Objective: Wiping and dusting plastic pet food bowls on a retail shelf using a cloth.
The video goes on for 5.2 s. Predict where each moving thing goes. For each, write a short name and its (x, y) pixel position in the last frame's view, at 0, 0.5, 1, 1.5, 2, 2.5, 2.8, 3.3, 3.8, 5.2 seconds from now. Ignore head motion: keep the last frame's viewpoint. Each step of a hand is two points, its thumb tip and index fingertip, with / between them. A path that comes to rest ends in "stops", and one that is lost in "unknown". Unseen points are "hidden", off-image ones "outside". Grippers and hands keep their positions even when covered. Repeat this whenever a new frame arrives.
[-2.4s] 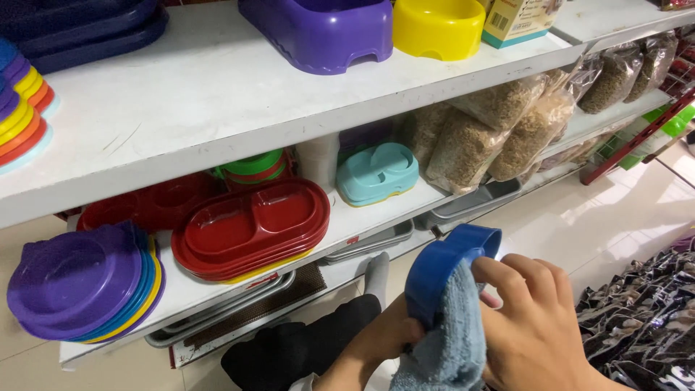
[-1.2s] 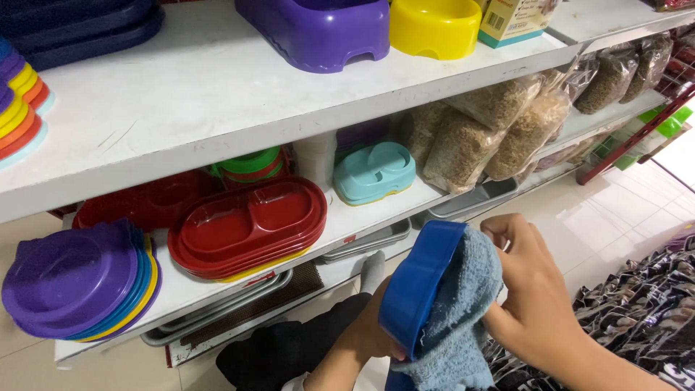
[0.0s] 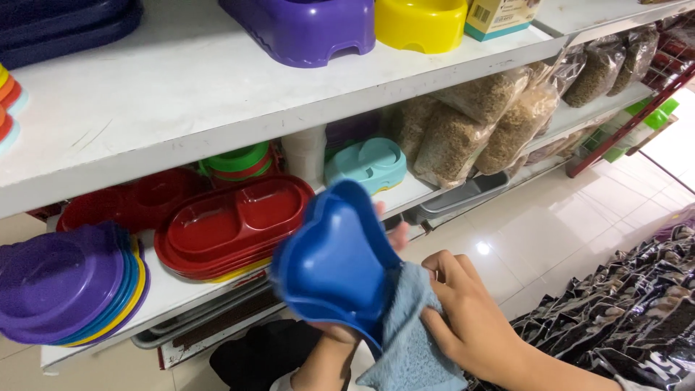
blue bone-shaped pet bowl: (345, 277) (321, 268) (312, 262) (357, 274) (370, 282) (373, 288) (376, 281) (378, 276) (374, 276) (369, 271)
light blue cleaning cloth: (413, 339) (406, 335) (400, 359) (396, 356) (403, 350) (410, 342) (399, 352) (403, 346) (412, 334) (402, 339)
left hand: (330, 243)/(365, 205) (264, 285)/(313, 196) (250, 311)/(273, 206) (310, 281)/(350, 209) (351, 256)/(398, 212) (366, 240)/(401, 218) (367, 263)/(393, 215) (345, 302)/(396, 216) (354, 259)/(400, 215) (337, 246)/(398, 212)
right hand: (428, 316)/(413, 291) (419, 312)/(419, 291) (406, 385)/(406, 341) (404, 377)/(388, 323) (422, 346)/(409, 310) (426, 336)/(413, 296) (398, 368)/(394, 336) (411, 333)/(400, 309) (425, 306)/(420, 293) (420, 310)/(417, 294)

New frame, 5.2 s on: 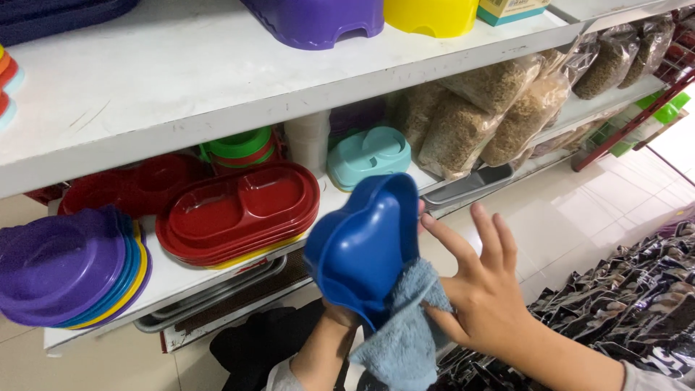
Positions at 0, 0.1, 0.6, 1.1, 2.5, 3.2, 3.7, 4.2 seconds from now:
blue bone-shaped pet bowl: (371, 263) (358, 258) (341, 259) (442, 284) hidden hidden hidden hidden
light blue cleaning cloth: (404, 331) (407, 323) (518, 227) (463, 272) (110, 41) (246, 110) (216, 82) (222, 94)
stack of multicolored bone-shaped bowls: (7, 85) (7, 85) (7, 85) (7, 85) (7, 85) (7, 85) outside outside
stack of navy oval bowls: (65, 15) (65, 15) (65, 15) (65, 15) (65, 15) (65, 15) outside (48, 10)
left hand: (339, 237)/(402, 203) (316, 244)/(388, 196) (250, 246)/(346, 170) (447, 375)/(450, 296) unknown
right hand: (422, 302)/(420, 287) (422, 281)/(411, 257) (548, 244)/(534, 216) (457, 266)/(461, 200) outside (131, 0)/outside (116, 17)/outside (104, 66)/(157, 12)

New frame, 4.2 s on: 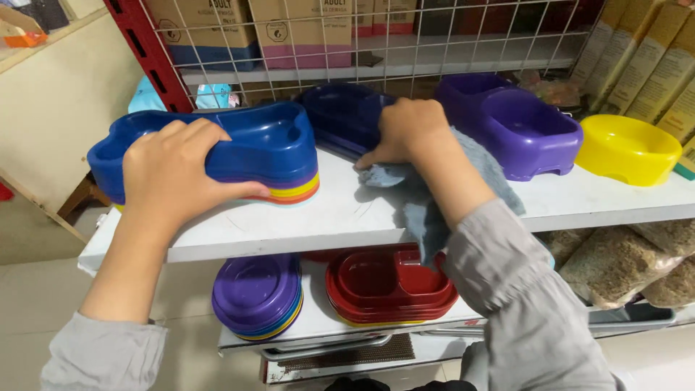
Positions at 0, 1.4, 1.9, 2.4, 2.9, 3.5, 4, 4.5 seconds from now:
blue bone-shaped pet bowl: (212, 141) (230, 110) (219, 108) (235, 106) stops
light blue cleaning cloth: (426, 198) (455, 207) (454, 208) (448, 210) (449, 209) (462, 200) (493, 195) (473, 205)
stack of multicolored bone-shaped bowls: (223, 182) (234, 146) (227, 144) (234, 147) stops
navy oval double pet bowl: (347, 111) (394, 135) (393, 132) (394, 126) (416, 131) (418, 132) (429, 124) (452, 101)
stack of navy oval bowls: (345, 139) (383, 165) (382, 160) (382, 155) (391, 164) (411, 170) (428, 155) (446, 124)
left hand: (265, 191)/(219, 149) (264, 147)/(247, 100) (157, 50)/(138, 52) (191, 53)/(149, 47) (398, 177)/(400, 138) (392, 180)/(401, 146) (411, 144)/(401, 126) (410, 109)/(400, 103)
right hand: (360, 172)/(395, 140) (460, 132)/(456, 147) (458, 131)/(450, 147) (440, 145)/(443, 149) (434, 146)/(442, 147) (492, 121)/(490, 120) (549, 126)/(546, 122) (497, 130)/(509, 121)

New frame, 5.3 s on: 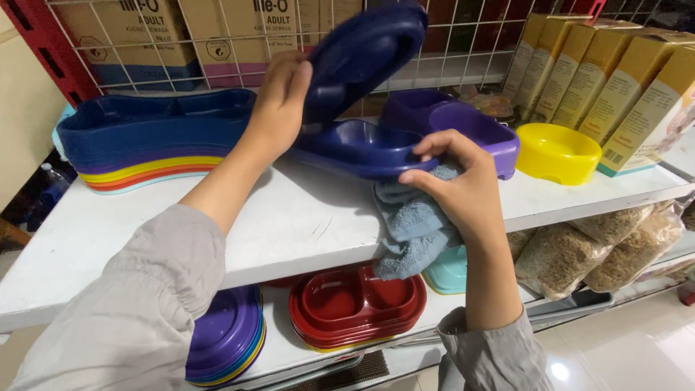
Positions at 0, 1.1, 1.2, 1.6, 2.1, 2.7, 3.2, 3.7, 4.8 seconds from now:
light blue cleaning cloth: (415, 223) (404, 228) (403, 228) (416, 237) (513, 338) outside outside outside outside
navy oval double pet bowl: (358, 60) (265, 98) (236, 92) (274, 111) (238, 214) (482, 384) outside (493, 385) outside
left hand: (306, 70)/(306, 74) (251, 46)/(291, 24) (267, 54)/(320, 31) (324, 64)/(367, 63) (376, 274)/(388, 249) outside outside outside outside
right hand: (401, 180)/(419, 154) (375, 189)/(382, 147) (375, 179)/(377, 141) (380, 174)/(373, 167) (437, 218)/(442, 197) outside/(594, 351) outside outside outside

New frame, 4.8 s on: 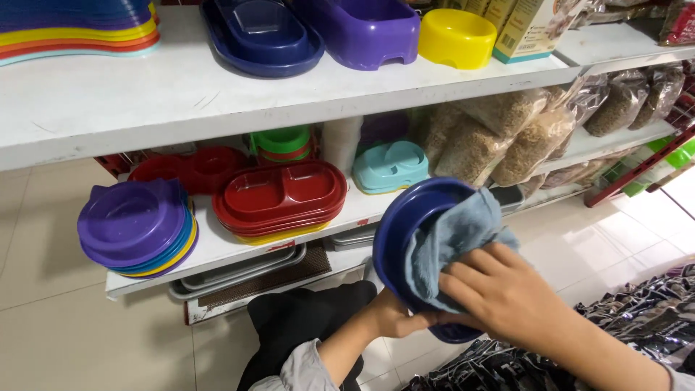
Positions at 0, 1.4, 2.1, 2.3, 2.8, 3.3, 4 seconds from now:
light blue cleaning cloth: (454, 241) (619, 278) (579, 343) (558, 379) (560, 358) (579, 313) hidden
navy oval double pet bowl: (432, 258) (409, 157) (453, 182) (491, 197) (408, 171) (471, 273) (480, 299)
left hand: (432, 320)/(441, 303) (326, 177)/(373, 146) (411, 248)/(468, 213) (466, 308)/(485, 293) (300, 218)/(360, 166) (395, 218)/(440, 215) (453, 254)/(463, 283)
right hand: (447, 315)/(441, 273) (667, 261)/(670, 234) (556, 363)/(515, 270) (540, 370)/(488, 269) (565, 331)/(528, 254) (585, 274)/(558, 205) (548, 318)/(486, 252)

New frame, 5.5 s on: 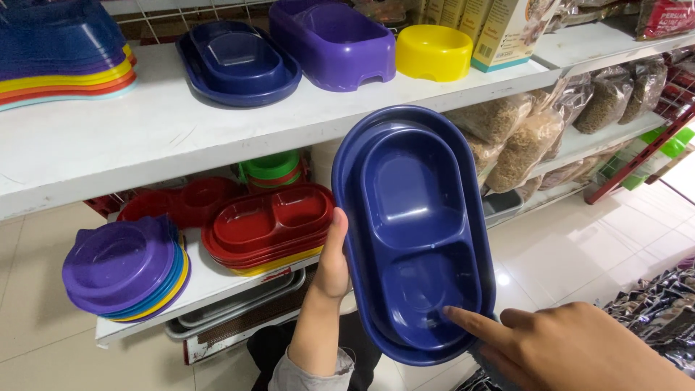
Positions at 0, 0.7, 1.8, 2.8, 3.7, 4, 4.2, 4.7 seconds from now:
light blue cleaning cloth: (500, 369) (541, 329) hidden (445, 271) (461, 297) (457, 324) (458, 329) (484, 294)
navy oval double pet bowl: (415, 235) (408, 212) (431, 220) (428, 248) (445, 275) (432, 279) (430, 280) (430, 264)
left hand: (335, 209)/(381, 195) (330, 211)/(372, 191) (388, 242)/(411, 225) (403, 283)/(415, 262) (410, 297)/(425, 259) (351, 258)/(411, 246) (346, 265)/(412, 249) (400, 286)/(424, 260)
right hand: (487, 355)/(458, 309) (525, 313)/(494, 263) unknown

